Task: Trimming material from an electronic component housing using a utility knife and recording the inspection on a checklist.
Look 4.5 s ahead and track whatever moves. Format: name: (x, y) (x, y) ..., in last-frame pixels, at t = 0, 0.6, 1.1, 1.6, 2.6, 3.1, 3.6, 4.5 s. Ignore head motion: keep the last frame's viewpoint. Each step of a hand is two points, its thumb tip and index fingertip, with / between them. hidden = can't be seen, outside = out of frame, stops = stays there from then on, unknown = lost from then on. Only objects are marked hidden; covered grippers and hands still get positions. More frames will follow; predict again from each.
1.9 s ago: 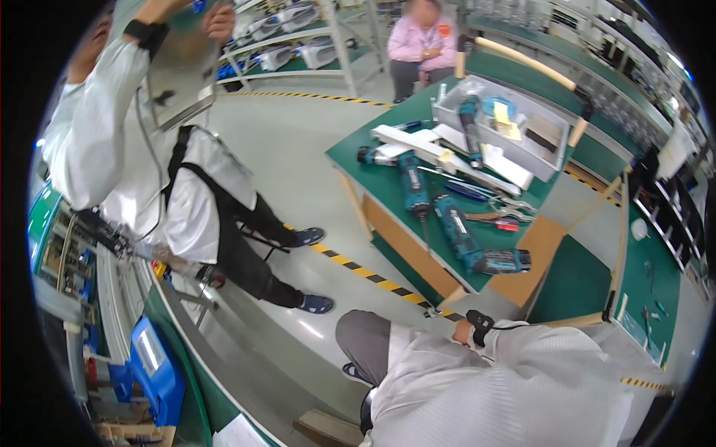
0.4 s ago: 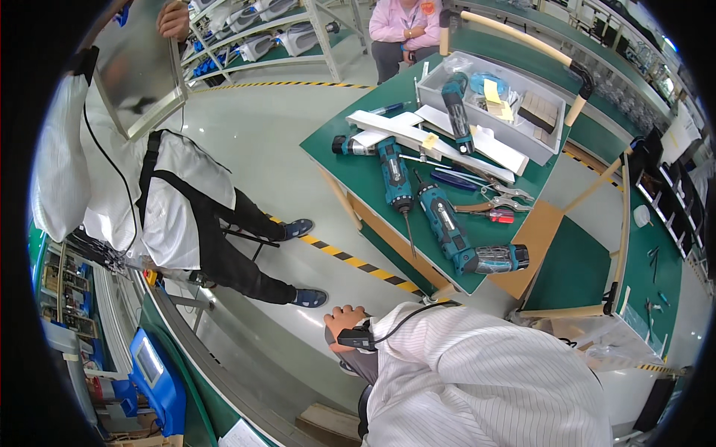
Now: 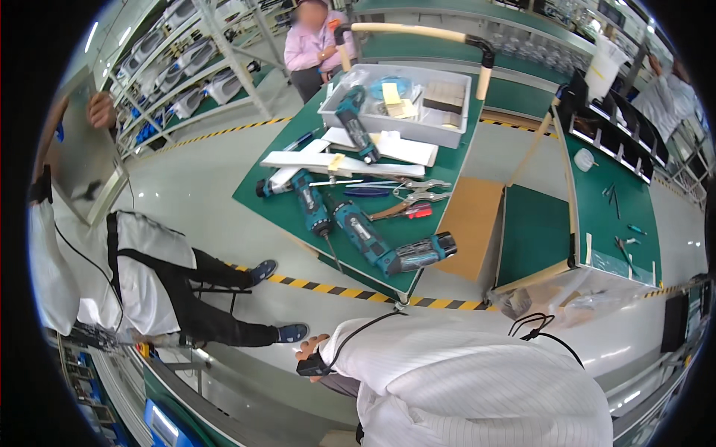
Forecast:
right hand: (320, 371)/(307, 350) (322, 378)/(308, 357) (324, 384)/(309, 364) (314, 388)/(306, 374) (295, 420)/(287, 415) (217, 220)/(218, 224) (166, 150)/(171, 132) (120, 210)/(111, 193)

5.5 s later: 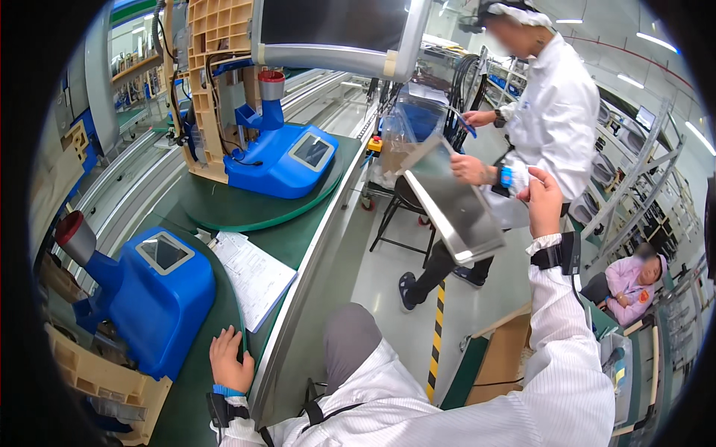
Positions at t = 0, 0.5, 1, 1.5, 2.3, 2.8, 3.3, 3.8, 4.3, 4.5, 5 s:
blue utility knife: (467, 124) (467, 124) (478, 173) (363, 260) (42, 226) (39, 232) (41, 245) hidden (46, 277) stops
right hand: (535, 178)/(531, 169) (481, 171)/(485, 169) (480, 173)/(479, 180) (396, 228)/(376, 234) unknown

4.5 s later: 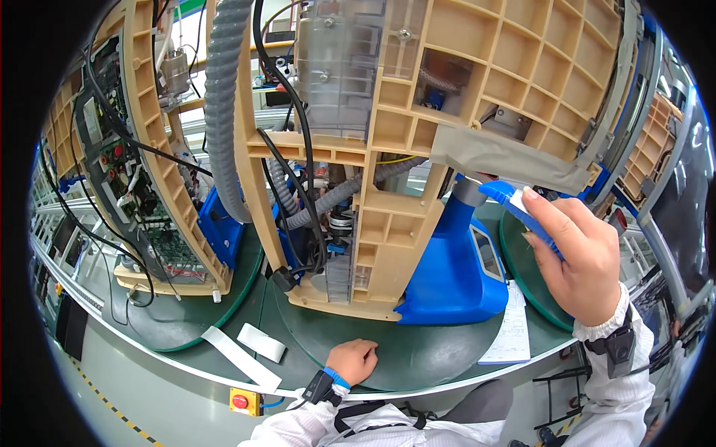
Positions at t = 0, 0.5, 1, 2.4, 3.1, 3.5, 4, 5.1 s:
blue utility knife: (518, 205) (517, 202) (553, 278) (473, 231) (464, 244) (519, 267) (563, 229) (549, 193)
right hand: (536, 237)/(530, 194) (535, 231)/(527, 189) (562, 307)/(570, 269) (476, 277)/(486, 221) (468, 287)/(481, 226) (519, 302)/(527, 251) (561, 258)/(575, 210) (551, 232)/(559, 181)

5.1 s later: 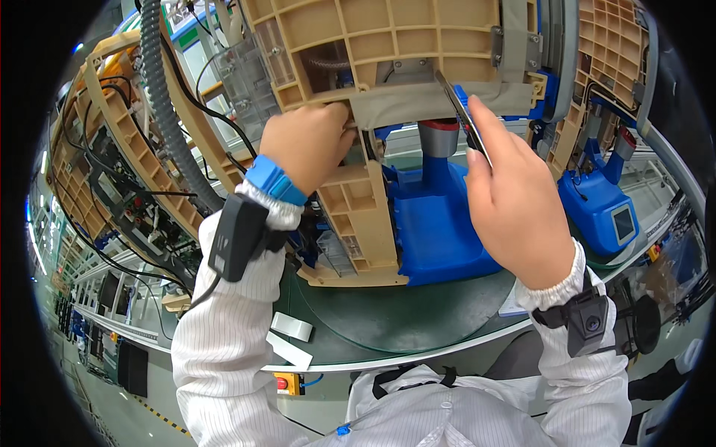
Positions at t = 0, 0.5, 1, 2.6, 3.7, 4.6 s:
blue utility knife: (465, 121) (529, 153) (529, 173) (532, 145) (530, 124) (546, 168)
left hand: (344, 132)/(335, 128) (434, 124)/(429, 86) (386, 118)/(383, 88) (431, 93)/(423, 90) (430, 101)/(429, 94) (442, 110)/(445, 88)
right hand: (482, 159)/(476, 105) (541, 188)/(541, 130) (545, 207)/(540, 155) (541, 176)/(540, 123) (556, 174)/(541, 122) (555, 200)/(555, 153)

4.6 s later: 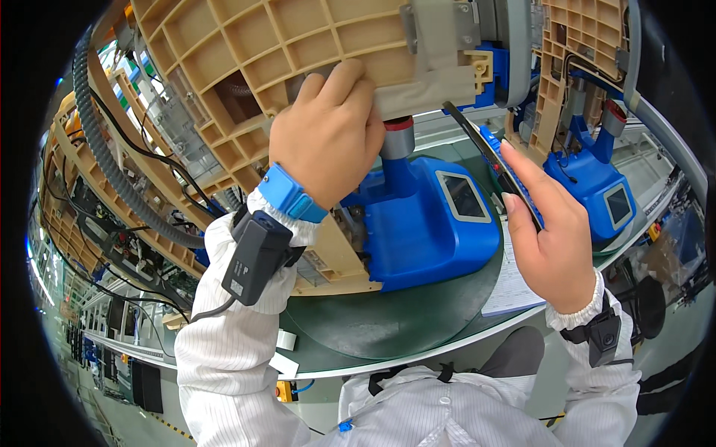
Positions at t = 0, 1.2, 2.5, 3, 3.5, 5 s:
blue utility knife: (499, 163) (513, 209) (542, 125) (532, 116) (545, 114) (538, 70)
left hand: (368, 112)/(370, 87) (425, 99)/(432, 80) (408, 109)/(443, 82) (406, 100)/(457, 75) (408, 103)/(450, 87) (416, 104)/(450, 79)
right hand: (516, 200)/(508, 144) (528, 246)/(525, 192) (578, 157)/(555, 113) (578, 151)/(549, 109) (598, 155)/(566, 107) (606, 96)/(554, 62)

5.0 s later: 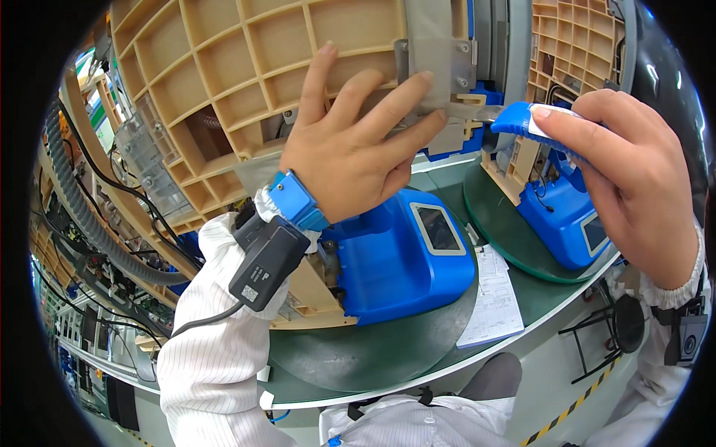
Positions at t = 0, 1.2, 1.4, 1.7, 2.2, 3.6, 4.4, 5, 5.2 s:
blue utility knife: (533, 122) (522, 100) (525, 101) (522, 102) (513, 96) (578, 95) (527, 78) (559, 30) (558, 28)
left hand: (395, 148)/(435, 123) (397, 147)/(435, 123) (398, 146)/(439, 122) (397, 146)/(436, 122) (396, 148)/(438, 121) (384, 17)/outside (388, 30)/(438, 10) (391, 34)/(432, 17) (392, 34)/(436, 17)
right hand: (600, 151)/(553, 116) (588, 115)/(543, 95) (588, 108)/(540, 90) (588, 115)/(543, 98) (573, 116)/(532, 93) (599, 134)/(586, 84) (561, 120)/(548, 66) (601, 66)/(564, 12) (602, 57)/(558, 5)

